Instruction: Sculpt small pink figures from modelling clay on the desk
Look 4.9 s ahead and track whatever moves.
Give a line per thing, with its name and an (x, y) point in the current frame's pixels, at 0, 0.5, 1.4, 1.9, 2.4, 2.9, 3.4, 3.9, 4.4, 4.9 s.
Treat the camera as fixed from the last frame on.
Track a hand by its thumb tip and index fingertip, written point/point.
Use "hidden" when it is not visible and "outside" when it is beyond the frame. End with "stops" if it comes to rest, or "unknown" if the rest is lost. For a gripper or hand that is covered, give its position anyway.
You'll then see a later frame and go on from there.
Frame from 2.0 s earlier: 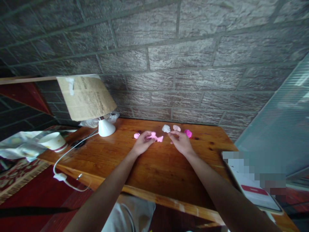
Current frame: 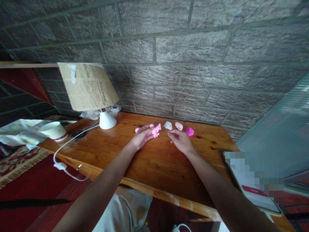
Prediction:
left hand: (154, 128)/(154, 126) (154, 128)/(157, 127) (158, 132)/(158, 128) (157, 130)/(160, 132) (162, 135)/(163, 134) (163, 138)/(161, 136) (163, 137)/(161, 134) (163, 137)/(163, 131) stops
right hand: (167, 133)/(166, 134) (161, 137)/(159, 131) (161, 137)/(160, 134) (161, 135)/(160, 133) (164, 132)/(162, 132) stops

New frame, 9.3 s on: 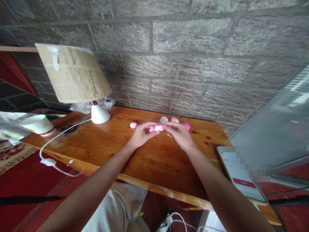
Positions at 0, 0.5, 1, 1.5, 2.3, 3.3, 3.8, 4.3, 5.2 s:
left hand: (160, 133)/(159, 126) (160, 133)/(159, 126) (160, 132)/(157, 125) (160, 132)/(158, 125) (159, 133)/(158, 125) (158, 131)/(155, 131) stops

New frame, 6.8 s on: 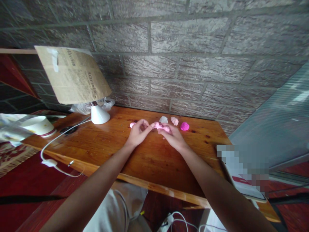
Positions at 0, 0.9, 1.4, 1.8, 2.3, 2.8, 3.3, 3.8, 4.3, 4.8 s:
pink clay figure: (161, 127) (155, 128) (153, 126) (153, 126) (153, 125) (154, 126) (154, 127) (153, 125) stops
left hand: (155, 124)/(150, 131) (154, 125)/(152, 123) (151, 123)/(151, 123) (150, 124)/(151, 123) (151, 124)/(152, 123) (152, 125)/(153, 123) (153, 125)/(153, 124) (151, 124)/(154, 124) (152, 124)/(155, 124) (150, 123)/(152, 124)
right hand: (158, 130)/(156, 126) (156, 136)/(155, 132) (155, 136)/(157, 131) (155, 133)/(156, 134) (156, 132)/(155, 132) (157, 131)/(155, 130) (157, 131)/(156, 132) (157, 130)/(156, 131) (157, 131)/(156, 132) (158, 129)/(157, 126)

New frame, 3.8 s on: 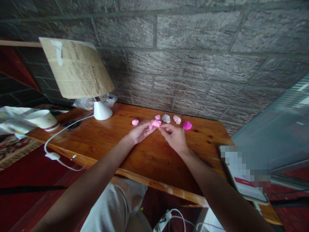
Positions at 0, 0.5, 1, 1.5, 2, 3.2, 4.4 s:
left hand: (154, 121)/(157, 121) (155, 122)/(158, 121) (153, 120)/(155, 122) (155, 122)/(156, 123) (155, 122)/(156, 122) (158, 127)/(154, 119) (160, 130)/(157, 125)
right hand: (160, 128)/(159, 129) (159, 128)/(159, 129) (161, 127)/(160, 124) (161, 127)/(158, 127) (161, 127)/(159, 125) (166, 124)/(164, 123) (165, 125)/(163, 124)

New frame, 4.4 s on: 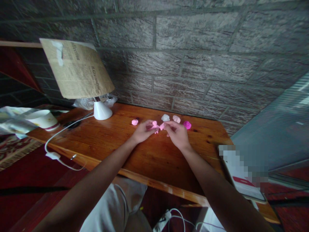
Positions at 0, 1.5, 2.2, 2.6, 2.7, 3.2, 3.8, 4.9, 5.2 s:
pink clay lump: (135, 122) (135, 122) (135, 122) (135, 122) (137, 122) (150, 113) (166, 107) (166, 120) (167, 120)
left hand: (159, 130)/(157, 125) (153, 119)/(150, 118) (152, 121)/(149, 116) (136, 118)/(133, 116) (137, 121)/(136, 120) (149, 119)/(147, 113) (167, 115)/(166, 108) (167, 121)/(168, 115) (168, 122)/(168, 116)
right hand: (164, 125)/(162, 124) (170, 119)/(168, 120) (188, 111)/(183, 119) (187, 114)/(183, 116) (186, 114)/(183, 116) (162, 120)/(160, 118) (169, 110)/(165, 108) (166, 118)/(162, 120) (166, 117)/(163, 119)

